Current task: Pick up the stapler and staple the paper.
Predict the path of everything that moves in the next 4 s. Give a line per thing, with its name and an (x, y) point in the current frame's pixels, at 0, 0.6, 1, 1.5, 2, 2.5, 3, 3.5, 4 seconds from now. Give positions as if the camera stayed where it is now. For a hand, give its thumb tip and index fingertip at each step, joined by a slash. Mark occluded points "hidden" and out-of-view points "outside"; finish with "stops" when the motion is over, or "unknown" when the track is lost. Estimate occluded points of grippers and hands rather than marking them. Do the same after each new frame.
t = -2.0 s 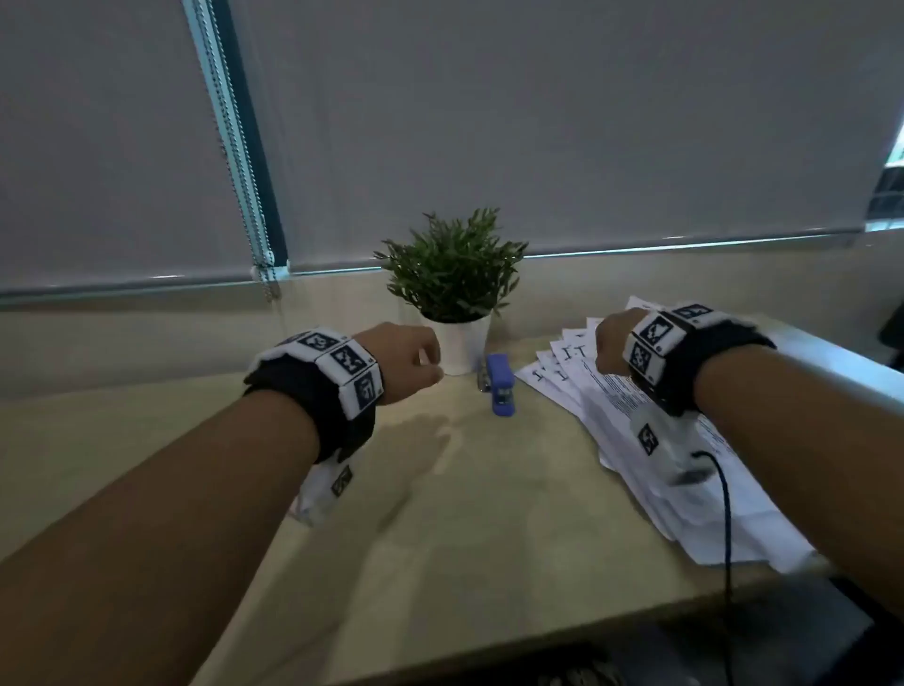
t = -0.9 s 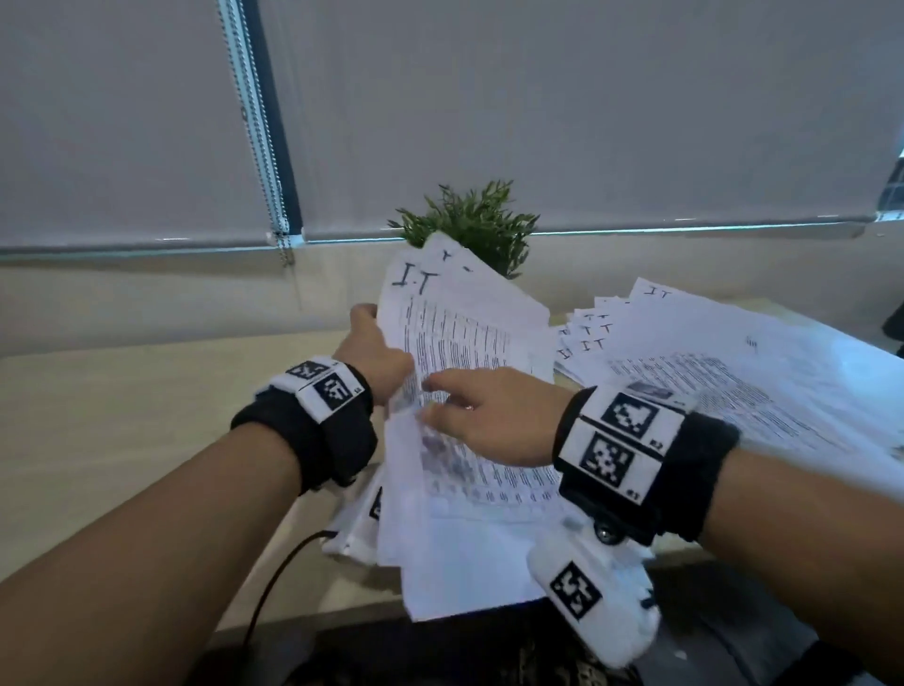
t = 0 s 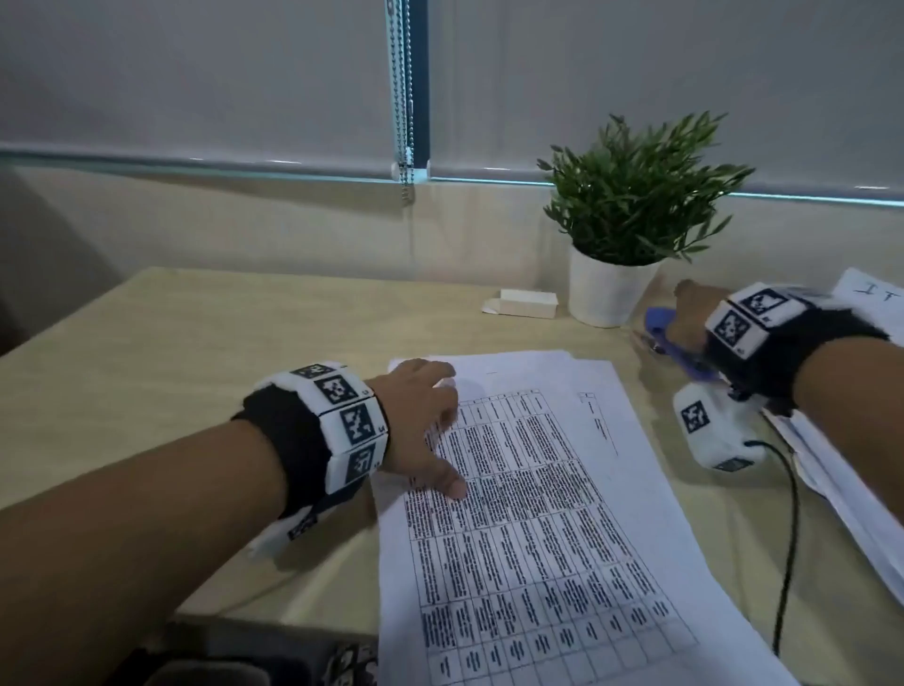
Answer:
blue stapler: (672, 342) (537, 397) (507, 365) (655, 411) (621, 441) (632, 440) (609, 431) (585, 357) (591, 382)
set of printed sheets marked IT: (534, 523) (541, 530) (545, 525) (573, 510) (591, 527) (588, 523) (590, 530) (563, 512) (563, 512)
left hand: (468, 493)/(456, 420) (494, 496)/(510, 409) (493, 494)/(509, 410) (532, 494)/(502, 411) (568, 527)/(546, 437) (566, 530)/(564, 430) (569, 528)/(569, 436) (591, 398)/(549, 367) (569, 425)/(567, 415)
right hand: (668, 326)/(678, 313) (535, 391)/(513, 334) (495, 359)/(501, 314) (649, 407)/(615, 357) (604, 420)/(594, 372) (623, 426)/(609, 385) (603, 415)/(599, 388) (584, 374)/(570, 295) (584, 398)/(565, 306)

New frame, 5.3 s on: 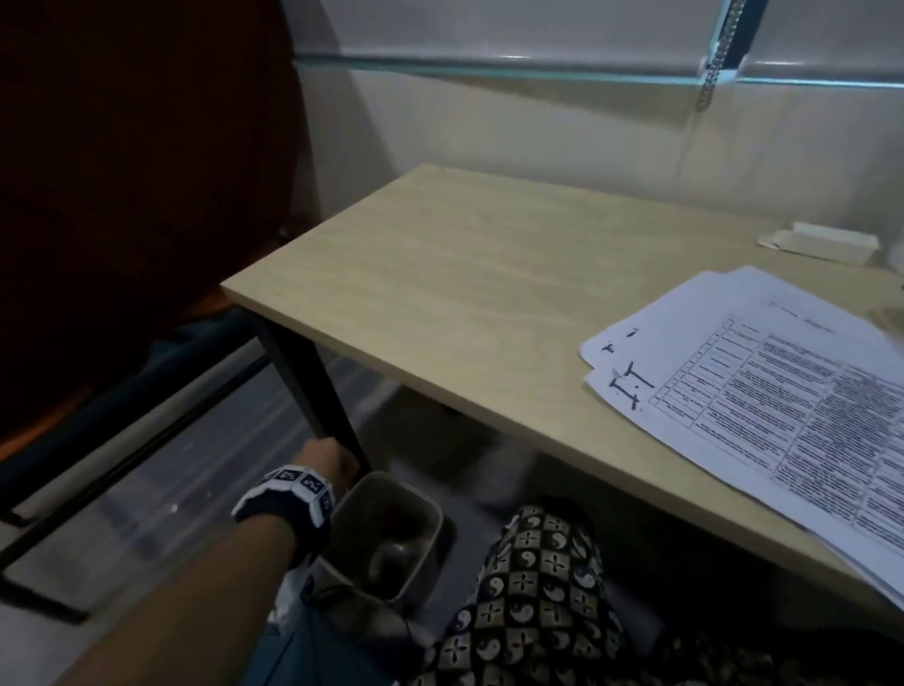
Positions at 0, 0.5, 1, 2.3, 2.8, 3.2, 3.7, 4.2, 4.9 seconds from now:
set of printed sheets marked IT: (805, 410) (805, 410) (869, 462) outside outside outside outside outside outside

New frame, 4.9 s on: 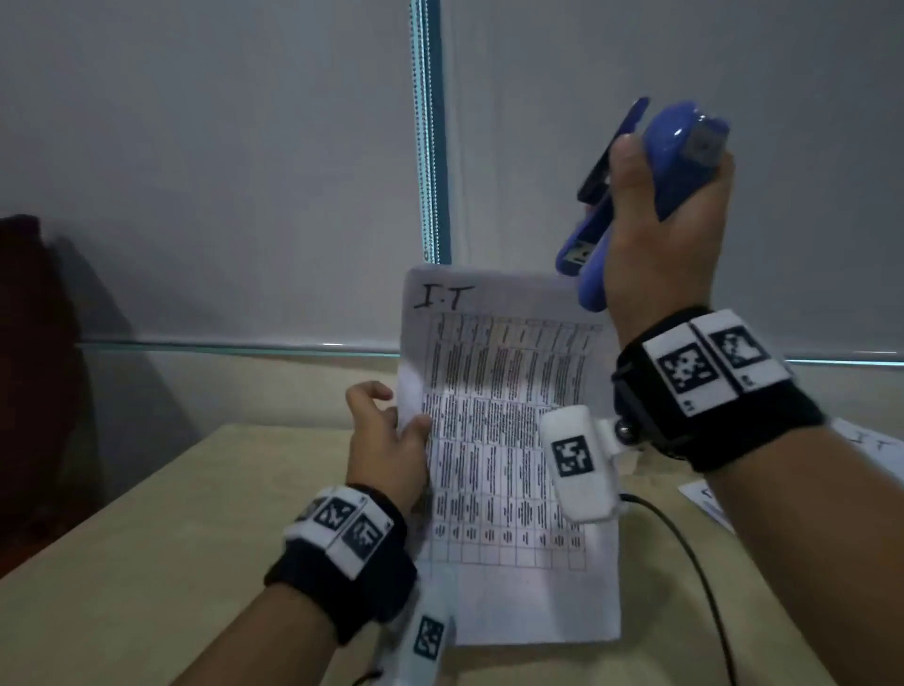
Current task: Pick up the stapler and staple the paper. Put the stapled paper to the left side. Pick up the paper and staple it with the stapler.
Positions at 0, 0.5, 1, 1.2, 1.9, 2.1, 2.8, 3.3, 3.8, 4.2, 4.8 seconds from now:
blue stapler: (643, 198) (624, 481) (661, 516) (676, 524) (685, 533) (685, 533) (685, 533) (685, 529) (545, 545) (532, 538) (598, 507)
set of printed sheets marked IT: (508, 453) (277, 552) (252, 559) (260, 553) stops
set of printed sheets marked IT: hidden hidden hidden hidden outside outside (583, 682) (564, 676) (560, 681) (559, 681) (581, 660)
left hand: (418, 413)/(397, 398) (222, 514)/(227, 511) (240, 509)/(257, 481) (348, 485)/(363, 474) (601, 537)/(620, 534) (644, 516)/(635, 491) (464, 578)/(433, 479) (528, 680)/(514, 569) (509, 666)/(524, 567) (507, 673)/(525, 567) (523, 674)/(497, 582)
right hand: (630, 136)/(662, 141) (593, 470)/(617, 483) (650, 501)/(660, 513) (656, 508)/(673, 519) outside outside outside/(539, 628) (680, 516)/(704, 503) (539, 538)/(536, 518) (540, 539)/(526, 509) (597, 504)/(589, 458)

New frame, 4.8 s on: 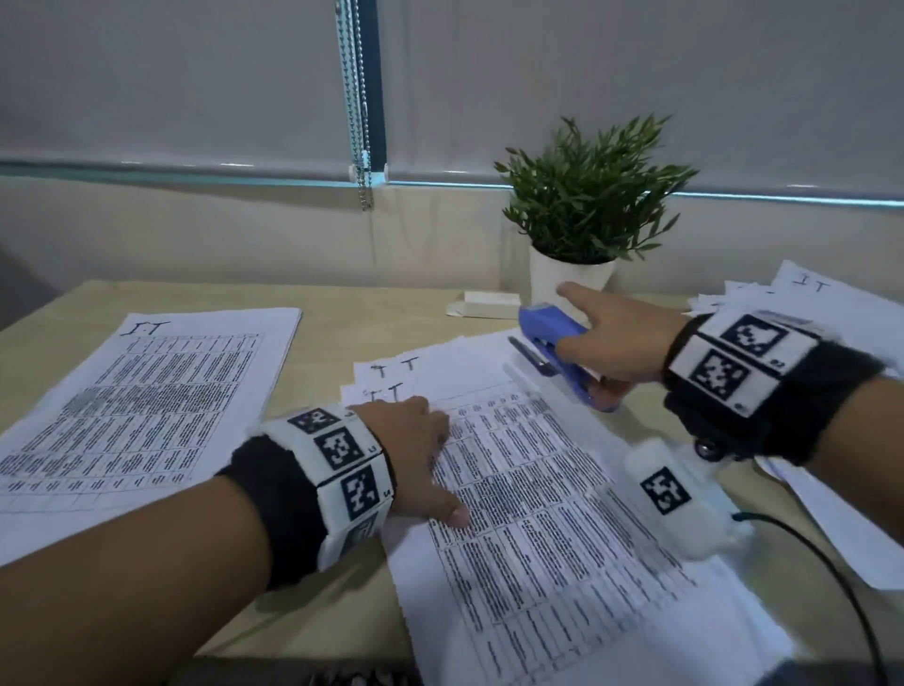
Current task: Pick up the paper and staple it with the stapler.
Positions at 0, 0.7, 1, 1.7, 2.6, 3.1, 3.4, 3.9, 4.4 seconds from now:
blue stapler: (562, 352) (576, 434) (572, 429) (543, 351) (592, 355) (623, 367) (622, 361) (620, 350) (618, 339)
set of printed sheets marked IT: (537, 502) (532, 507) (537, 508) (516, 488) (516, 488) (516, 488) (516, 488) (516, 488) hidden
left hand: (475, 520)/(445, 434) (549, 524)/(513, 435) (549, 524)/(512, 441) (550, 386)/(483, 329) (457, 333)/(474, 349) (240, 433)/(259, 434) unknown
right hand: (564, 348)/(555, 299) (563, 418)/(557, 397) (563, 408)/(555, 391) (536, 347)/(526, 293) (583, 341)/(606, 354) (600, 333)/(624, 325) unknown

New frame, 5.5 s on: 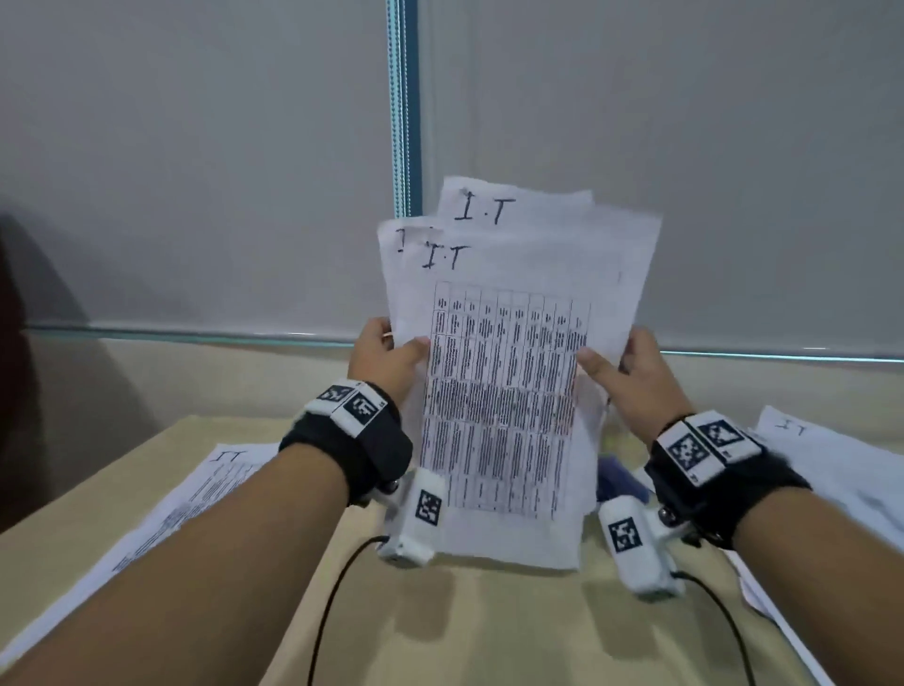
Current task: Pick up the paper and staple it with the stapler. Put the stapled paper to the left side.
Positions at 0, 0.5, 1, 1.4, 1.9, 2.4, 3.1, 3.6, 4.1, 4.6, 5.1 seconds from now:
blue stapler: (619, 481) (619, 481) (619, 481) (602, 485) (722, 115) (574, 167) (592, 172) (579, 450) (633, 493) (654, 502) (654, 502)
set of printed sheets marked IT: (506, 389) (492, 398) (499, 370) (495, 365) (515, 378) (520, 372) (491, 407) (221, 531) (215, 555) (228, 532) (228, 532)
set of printed sheets marked IT: hidden hidden hidden hidden hidden hidden hidden hidden hidden (797, 556) (836, 552)
left hand: (421, 337)/(403, 323) (415, 311)/(413, 311) (422, 302)/(432, 301) (421, 295)/(434, 295) (444, 285)/(446, 302) (485, 293)/(472, 312) (432, 358)/(419, 337) (166, 466)/(189, 456) (205, 509)/(215, 469) (490, 456)/(488, 450) (550, 495)/(547, 487)
right hand: (576, 347)/(595, 328) (573, 323)/(606, 288) (640, 371)/(627, 352) (583, 470)/(617, 480) (655, 89)/(677, 108) (547, 112)/(542, 136) (570, 122)/(585, 135) (545, 430)/(574, 454) (629, 477)/(643, 491) (722, 509)/(747, 499) (816, 512)/(849, 533)

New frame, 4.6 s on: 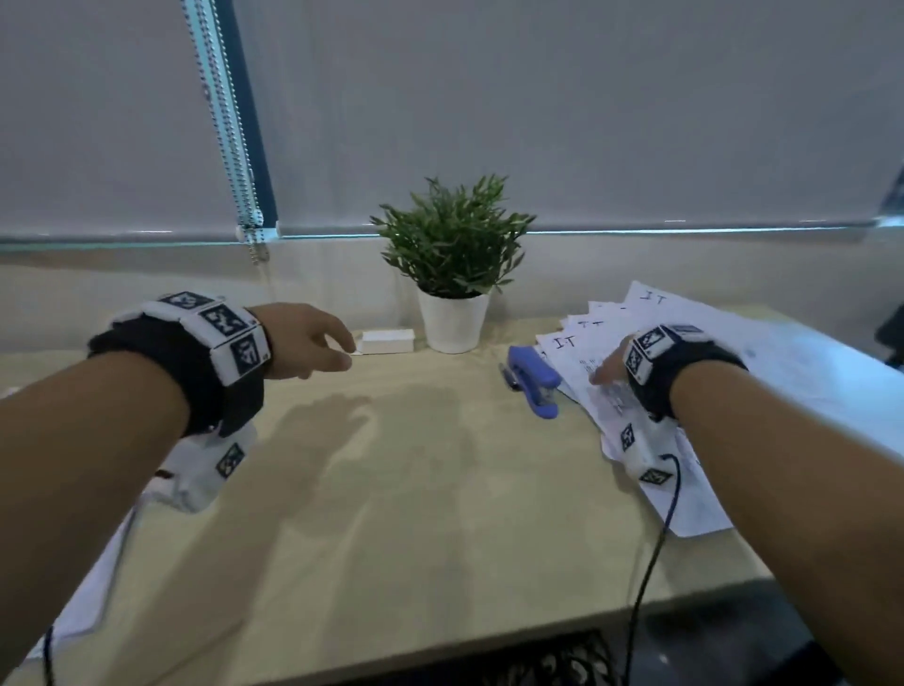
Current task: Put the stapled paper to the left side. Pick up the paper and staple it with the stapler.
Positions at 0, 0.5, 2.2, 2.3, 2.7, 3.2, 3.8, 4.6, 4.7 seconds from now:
blue stapler: (531, 379) (531, 379) hidden (516, 348) (413, 415) (394, 404) (482, 411) (436, 426) (433, 421)
set of printed sheets marked IT: (650, 410) (674, 397) (440, 515) (439, 521) (437, 527) (442, 526) (411, 495) (412, 504) (411, 503)
left hand: (357, 355)/(357, 350) (425, 388)/(424, 380) (357, 532)/(368, 438) (357, 532)/(366, 437) (362, 528)/(379, 428) (362, 525)/(380, 432) (392, 481)/(347, 433) (418, 511)/(406, 441) (417, 509)/(407, 439)
right hand: (592, 377)/(614, 365) (668, 368)/(691, 382) unknown

